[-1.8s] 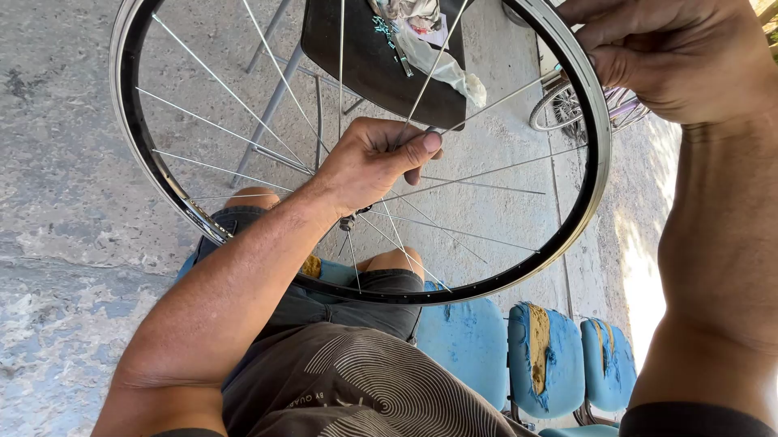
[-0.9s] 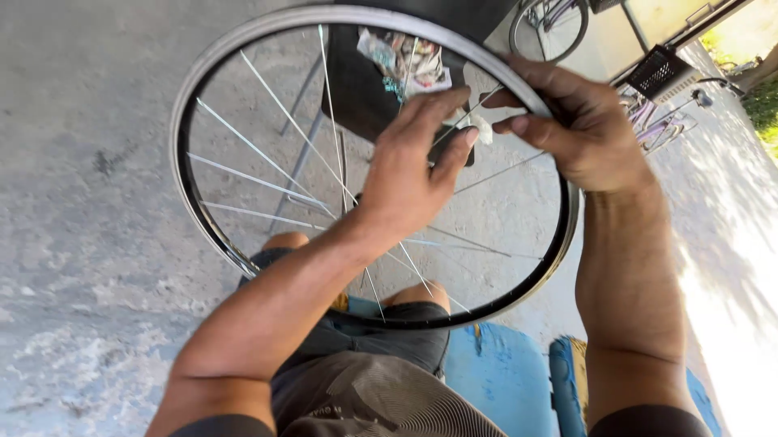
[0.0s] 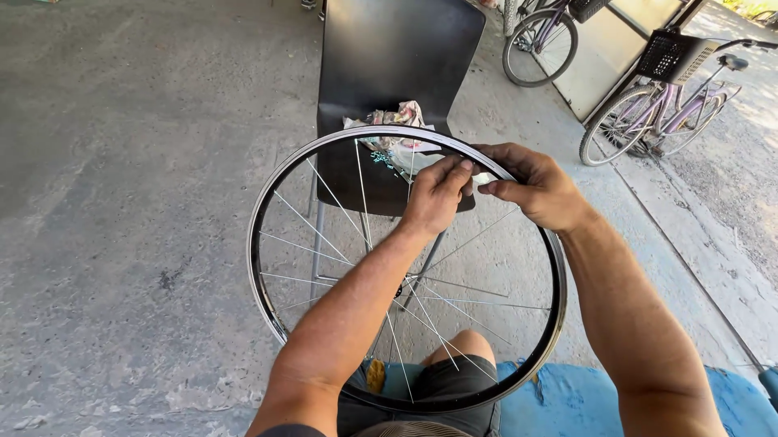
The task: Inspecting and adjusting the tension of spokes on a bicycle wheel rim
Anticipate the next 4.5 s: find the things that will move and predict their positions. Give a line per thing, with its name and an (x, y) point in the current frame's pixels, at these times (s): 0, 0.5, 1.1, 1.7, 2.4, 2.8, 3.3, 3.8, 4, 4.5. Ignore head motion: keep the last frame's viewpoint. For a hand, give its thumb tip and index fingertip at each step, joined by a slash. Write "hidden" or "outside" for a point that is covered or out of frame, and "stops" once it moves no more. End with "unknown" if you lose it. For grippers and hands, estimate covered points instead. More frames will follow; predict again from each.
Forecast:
bicycle wheel with black and silver rim: (406, 269) (405, 272) (403, 270) (399, 266) (402, 263) (407, 254) (411, 250) (412, 253) (411, 255) (417, 260)
left hand: (467, 162)/(477, 174) (465, 163)/(475, 171) (468, 170)/(470, 169) (465, 162)/(470, 172) (475, 170)/(471, 169) (472, 167)/(476, 184) (472, 165)/(484, 179) (458, 181)/(474, 179) (476, 183)/(475, 177) (486, 179)/(478, 177)
right hand: (485, 190)/(476, 153) (481, 190)/(468, 152) (483, 190)/(472, 154) (483, 189)/(471, 149) (490, 189)/(479, 149) (493, 192)/(482, 151) (495, 191)/(482, 152) stops

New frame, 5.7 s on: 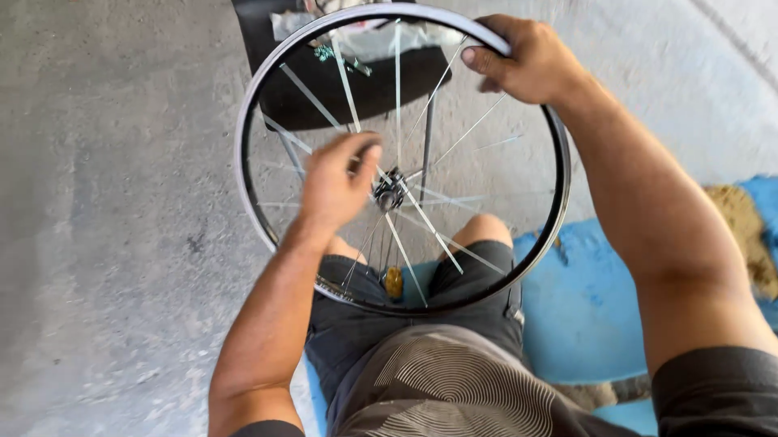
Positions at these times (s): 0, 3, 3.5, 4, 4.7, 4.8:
bicycle wheel with black and silver rim: (401, 163) (426, 183) (416, 185) (416, 175) (464, 160) (469, 167)
left hand: (373, 149)/(376, 137) (314, 85)/(310, 80) (335, 107)/(332, 101) (418, 166)/(418, 160) (303, 106)/(302, 54) (322, 104)/(310, 51)

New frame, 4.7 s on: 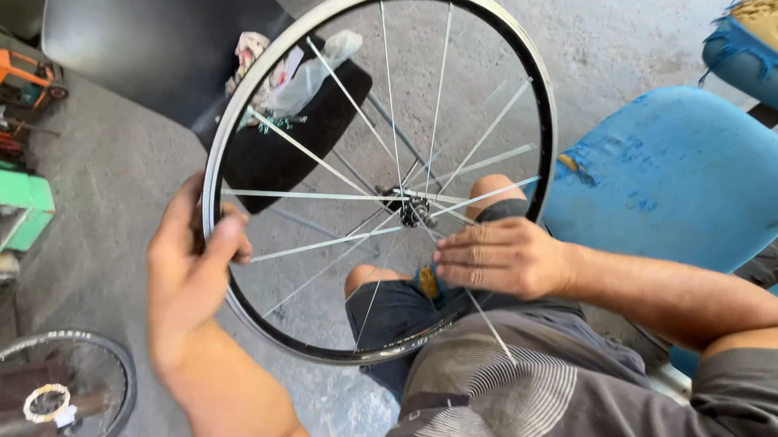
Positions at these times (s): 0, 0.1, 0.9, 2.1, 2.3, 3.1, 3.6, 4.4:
bicycle wheel with black and silver rim: (383, 185) (389, 189) (375, 192) (344, 221) (346, 223) (333, 235) (314, 237) (263, 255)
left hand: (227, 218)/(209, 176) (242, 208)/(211, 172) (243, 274)/(247, 273) (292, 186)/(270, 151) (299, 176)/(272, 149) (272, 190)/(316, 181) (250, 203)/(300, 201) (233, 238)/(259, 247)
right hand: (452, 292)/(438, 281) (446, 297)/(432, 286) (358, 202)/(363, 195) (305, 235)/(316, 217) (314, 235)/(322, 223) (313, 94)/(336, 59) (259, 108)/(312, 96) (205, 105)/(231, 114)

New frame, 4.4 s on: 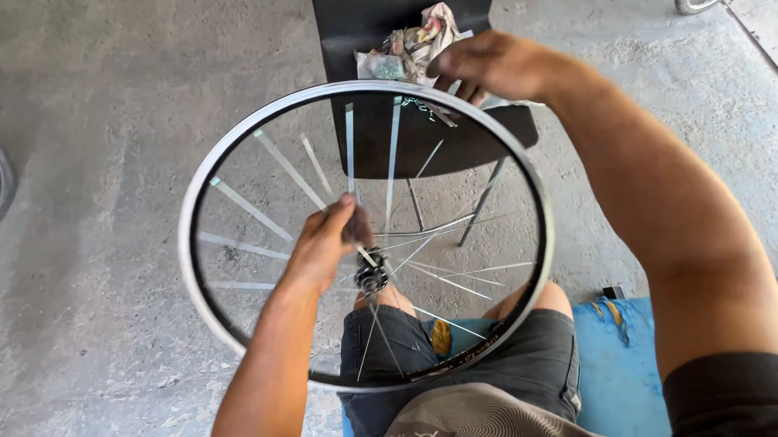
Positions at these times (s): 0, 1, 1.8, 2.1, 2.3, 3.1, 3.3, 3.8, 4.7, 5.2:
bicycle wheel with black and silver rim: (367, 238) (386, 225) (439, 277) (432, 292) (428, 292) (410, 298) (411, 302) (415, 311) (413, 316) (401, 315)
small teal spoke nipple: hidden hidden (626, 106) (625, 113) (625, 118) (625, 142) hidden hidden hidden hidden
left hand: (348, 199)/(368, 227) (361, 203)/(393, 228) (505, 265)/(503, 301) (504, 274)/(503, 314) (505, 284)/(505, 321) (487, 296)/(491, 331) (488, 299)/(492, 333) (493, 306)/(496, 340) (489, 307)/(491, 345) (476, 331)/(446, 253)
right hand: (443, 66)/(434, 84) (440, 85)/(441, 78) (636, 118)/(638, 97) (644, 142)/(632, 121) (624, 119)/(631, 98) (640, 163)/(628, 125) (623, 167)/(609, 137) (654, 198)/(632, 177) (638, 193)/(619, 184) (617, 226)/(569, 159)

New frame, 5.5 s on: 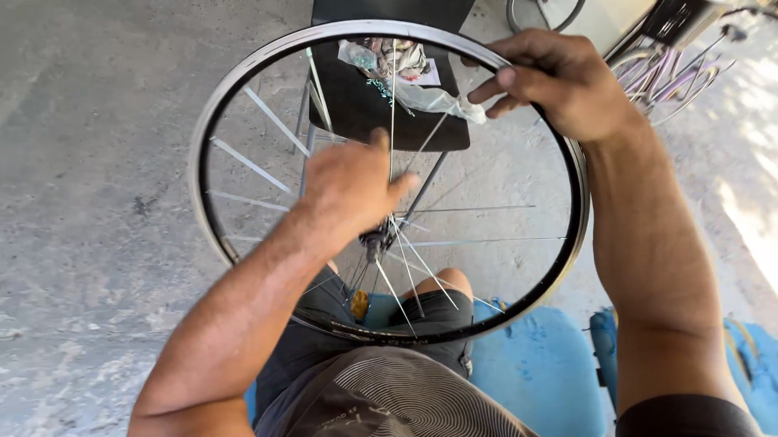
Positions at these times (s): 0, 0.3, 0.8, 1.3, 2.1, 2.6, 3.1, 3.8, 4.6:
bicycle wheel with black and silver rim: (389, 188) (397, 192) (398, 198) (392, 206) stops
left hand: (424, 180)/(379, 132) (447, 132)/(442, 114) (475, 82)/(472, 78) (459, 79)/(470, 94) (470, 85)/(470, 91) (472, 86)/(474, 93) (464, 79)/(473, 90) (460, 87)/(471, 91) (462, 80)/(474, 91)
right hand: (500, 81)/(487, 58) (491, 78)/(476, 61) (489, 90)/(476, 56) (482, 94)/(474, 68) stops

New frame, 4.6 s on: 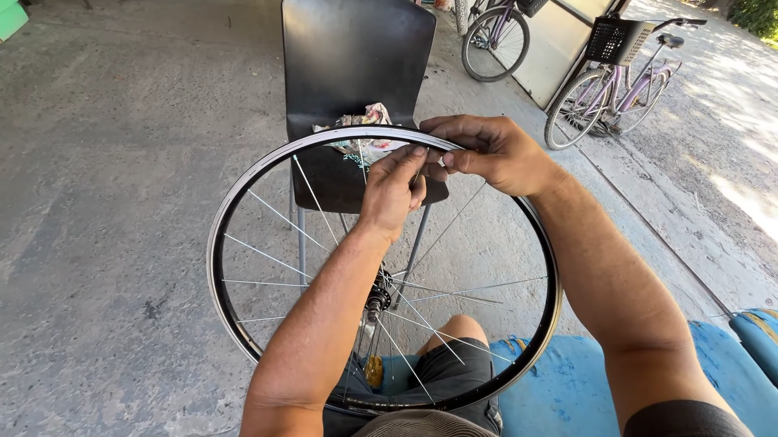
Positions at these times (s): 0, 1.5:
left hand: (421, 149)/(434, 155) (435, 160)/(446, 166)
right hand: (443, 161)/(428, 138) (455, 168)/(444, 133)

